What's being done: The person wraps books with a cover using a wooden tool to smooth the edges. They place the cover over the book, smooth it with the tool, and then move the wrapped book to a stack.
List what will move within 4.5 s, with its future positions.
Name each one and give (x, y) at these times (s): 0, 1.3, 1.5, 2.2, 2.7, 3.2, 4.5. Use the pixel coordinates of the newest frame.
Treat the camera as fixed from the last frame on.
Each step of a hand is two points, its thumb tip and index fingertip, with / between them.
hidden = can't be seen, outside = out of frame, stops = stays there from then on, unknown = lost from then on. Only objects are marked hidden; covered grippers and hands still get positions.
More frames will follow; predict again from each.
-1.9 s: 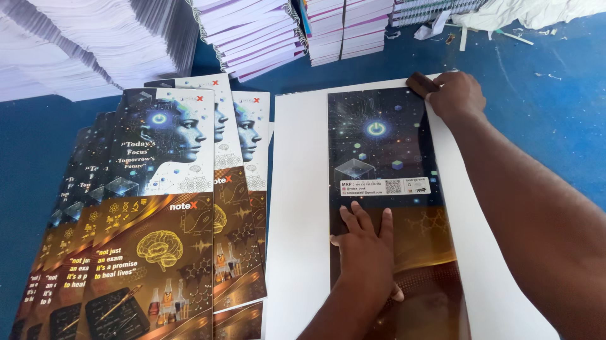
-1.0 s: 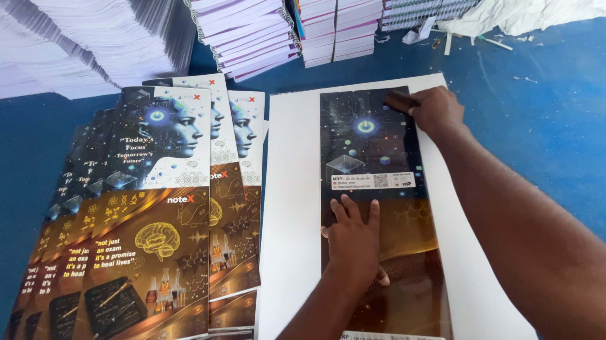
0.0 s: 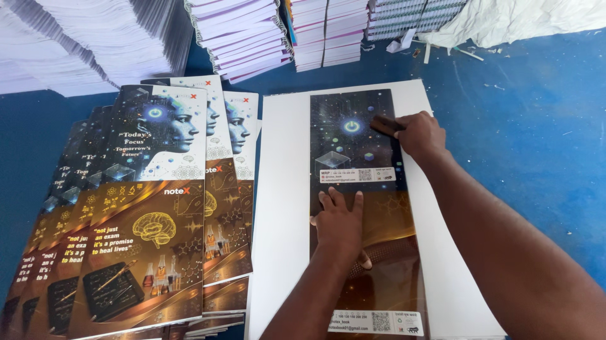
dark brown wooden smoothing tool: (388, 127) (394, 152) (394, 157) (398, 170) (399, 181) (400, 193) (405, 229)
right hand: (397, 133)/(398, 120) (403, 160)/(403, 145) (404, 164)/(404, 149) (409, 179)/(407, 163) (410, 188)/(407, 172) (410, 200)/(408, 184) (420, 237)/(413, 217)

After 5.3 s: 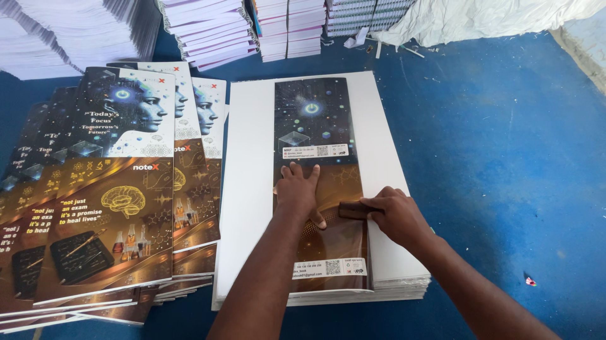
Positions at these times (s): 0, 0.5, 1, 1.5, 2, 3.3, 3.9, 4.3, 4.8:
dark brown wooden smoothing tool: (357, 211) (358, 219) (359, 227) (361, 236) (363, 246) (370, 270) (372, 273) (373, 273) (395, 212)
right hand: (370, 214)/(363, 200) (372, 221)/(361, 207) (372, 226)/(358, 217) (374, 236)/(358, 225) (376, 247)/(360, 235) (380, 264)/(366, 258) (382, 268)/(366, 262) (382, 267)/(369, 262) (401, 214)/(395, 205)

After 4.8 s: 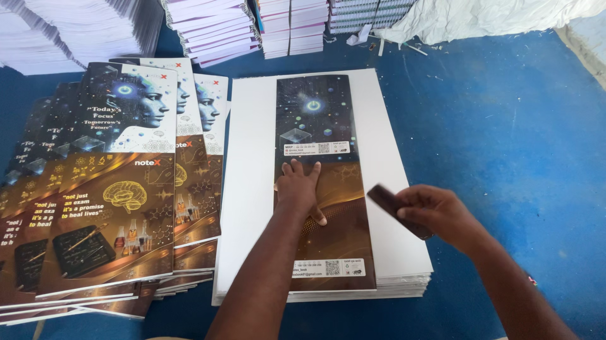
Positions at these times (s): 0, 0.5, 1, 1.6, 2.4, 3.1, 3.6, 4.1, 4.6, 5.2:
dark brown wooden smoothing tool: (398, 211) (434, 180) (433, 185) (433, 192) (436, 193) stops
printed noteX cover sheet with white inside: (320, 166) (321, 166) (322, 166) (322, 165) (321, 166) (323, 163) (321, 164) (323, 163) (320, 154) (303, 157)
left hand: (324, 227)/(317, 161) (323, 227)/(317, 161) (323, 227)/(317, 161) (324, 226)/(317, 161) (323, 226)/(315, 161) (325, 224)/(312, 167) (327, 223)/(309, 170) (335, 205)/(324, 192) (375, 177)/(324, 168) (323, 162)/(315, 162)
right hand: (403, 213)/(398, 203) (442, 180)/(442, 163) (438, 187)/(443, 176) (439, 195)/(447, 184) (404, 180)/(407, 167) (363, 203)/(376, 192) (363, 206)/(374, 193) (364, 205)/(363, 199) (369, 203)/(352, 188) (356, 218)/(356, 203)

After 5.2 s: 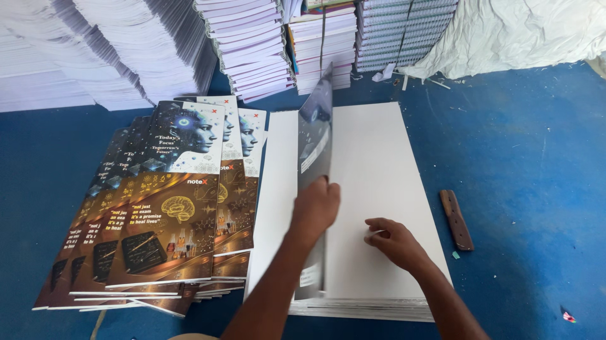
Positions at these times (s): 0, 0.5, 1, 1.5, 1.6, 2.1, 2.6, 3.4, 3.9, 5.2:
printed noteX cover sheet with white inside: (316, 179) (279, 170) (225, 158) (177, 169) (173, 171) (158, 179) (152, 187) (126, 193) (127, 193) (137, 187)
left hand: (333, 184)/(329, 184) (254, 185)/(251, 153) (190, 166)/(187, 128) (148, 186)/(155, 171) (142, 184)/(150, 171) (128, 207)/(125, 195) (151, 223)/(115, 203) (137, 219)/(108, 214) (138, 223)/(106, 209) (287, 233)/(272, 210)

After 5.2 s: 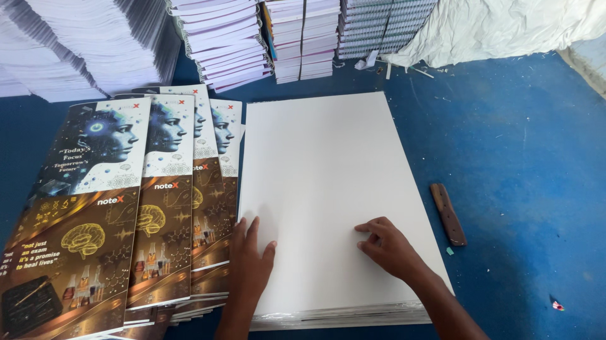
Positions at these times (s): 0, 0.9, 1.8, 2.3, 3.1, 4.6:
printed noteX cover sheet with white inside: (328, 192) (328, 192) (338, 192) (340, 192) (345, 191) (369, 192)
left hand: (273, 243)/(254, 218) (276, 244)/(250, 218) (266, 234)/(243, 214) (235, 230)/(236, 227) (260, 237)/(251, 224) (291, 234)/(284, 219)
right hand: (360, 244)/(358, 233) (404, 230)/(437, 221) (423, 216)/(430, 214) (436, 215)/(433, 214) (445, 213)/(443, 209) (435, 200)/(442, 182)

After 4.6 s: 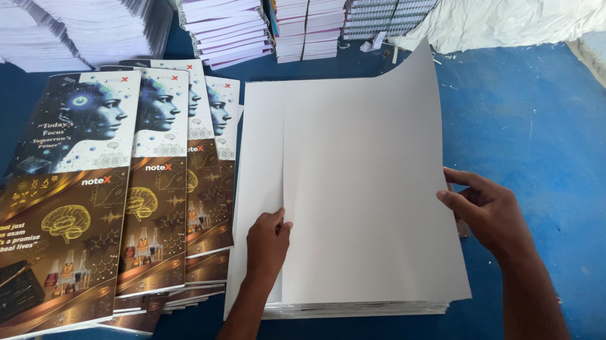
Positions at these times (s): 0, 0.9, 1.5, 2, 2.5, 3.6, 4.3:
printed noteX cover sheet with white inside: (371, 183) (381, 185) (372, 184) (364, 174) (356, 165) (342, 165) (338, 162)
left hand: (289, 224)/(282, 208) (295, 227)/(288, 210) (295, 229)/(287, 213) (294, 232)/(284, 212) (294, 232)/(285, 208) (305, 181)/(290, 211) (302, 191)/(295, 204)
right hand: (442, 195)/(449, 175) (389, 212)/(401, 177) (346, 222)/(363, 188) (325, 218)/(342, 186) (312, 216)/(327, 184) (300, 224)/(308, 196) (322, 207)/(332, 185)

